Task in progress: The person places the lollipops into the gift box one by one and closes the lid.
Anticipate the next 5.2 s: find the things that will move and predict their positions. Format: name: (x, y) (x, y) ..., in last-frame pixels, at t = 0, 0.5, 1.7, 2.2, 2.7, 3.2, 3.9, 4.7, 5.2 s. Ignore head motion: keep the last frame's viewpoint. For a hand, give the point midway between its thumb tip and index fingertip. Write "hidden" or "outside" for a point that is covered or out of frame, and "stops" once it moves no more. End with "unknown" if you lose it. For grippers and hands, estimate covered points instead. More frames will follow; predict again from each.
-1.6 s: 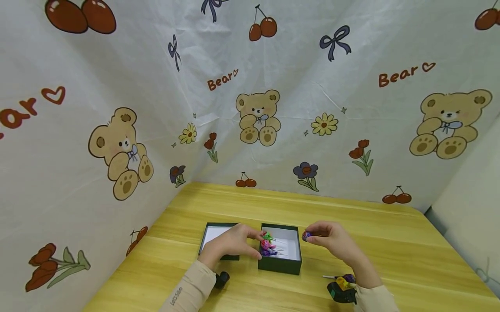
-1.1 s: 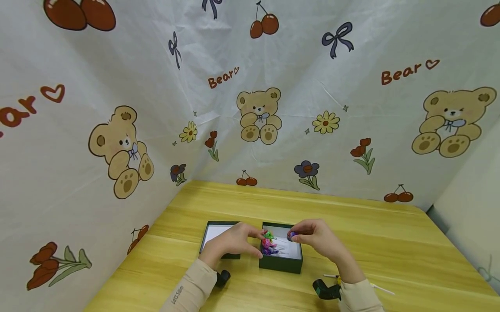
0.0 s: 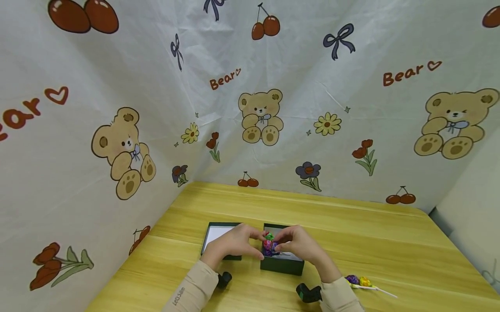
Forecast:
yellow lollipop: (365, 282) (365, 282) (365, 282) (365, 282) (365, 282) (365, 282) (364, 281) (363, 280) (361, 272)
right hand: (277, 248) (274, 250) (273, 252) (292, 239) (330, 246) (355, 261) (363, 279) (367, 281) (364, 270)

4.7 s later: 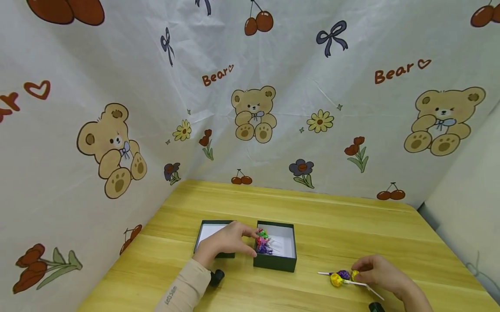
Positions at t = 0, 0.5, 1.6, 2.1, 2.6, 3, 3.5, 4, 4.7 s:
yellow lollipop: (355, 275) (353, 267) (347, 254) (334, 245) (317, 241) (308, 240) (295, 237) (282, 235) (273, 236)
right hand: (358, 276) (356, 265) (351, 253) (338, 246) (322, 242) (312, 240) (298, 238) (284, 234) (275, 236)

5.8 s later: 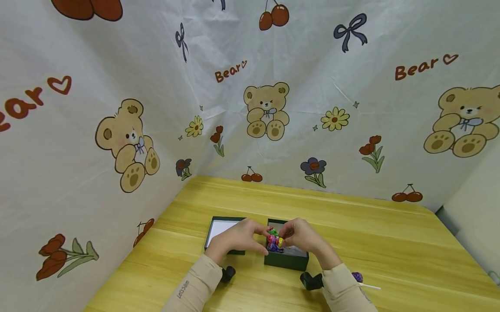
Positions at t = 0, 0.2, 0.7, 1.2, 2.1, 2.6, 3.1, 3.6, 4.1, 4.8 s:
right hand: (284, 243) (285, 241) (285, 243) (283, 247) (308, 237) (340, 251) (355, 271) (358, 277) (361, 280) (357, 271)

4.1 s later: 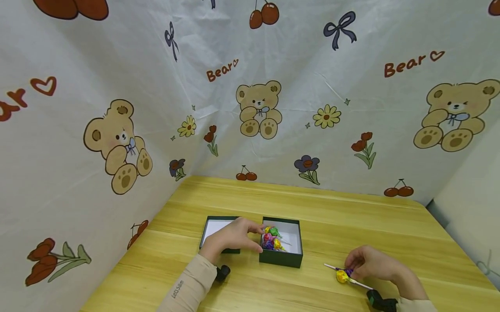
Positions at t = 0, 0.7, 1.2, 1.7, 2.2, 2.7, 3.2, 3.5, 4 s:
purple lollipop: (348, 271) (346, 264) (346, 255) (345, 246) (343, 243) (341, 242) (335, 241) (329, 239) (317, 234)
right hand: (354, 275) (350, 266) (350, 255) (348, 245) (346, 242) (344, 241) (336, 240) (331, 240) (320, 235)

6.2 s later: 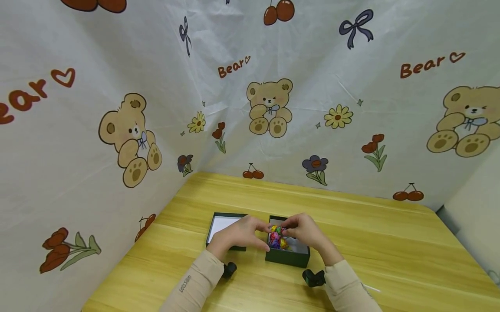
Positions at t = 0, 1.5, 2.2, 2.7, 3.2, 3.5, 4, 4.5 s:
right hand: (285, 231) (288, 234) (310, 234) (334, 249) (345, 266) (349, 272) (350, 279) (345, 275)

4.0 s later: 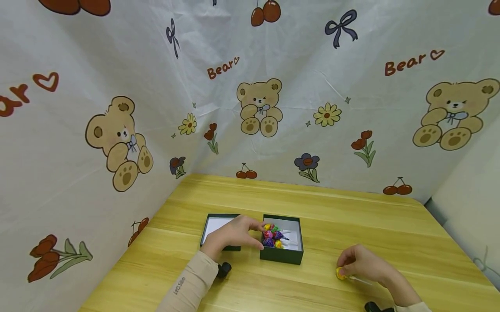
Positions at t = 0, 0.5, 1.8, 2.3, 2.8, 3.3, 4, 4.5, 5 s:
yellow lollipop: (341, 273) (336, 270) (296, 231) (285, 228) (280, 231) (277, 233) (277, 239) stops
right hand: (343, 273) (338, 269) (297, 229) (286, 226) (283, 228) (280, 231) (281, 239) stops

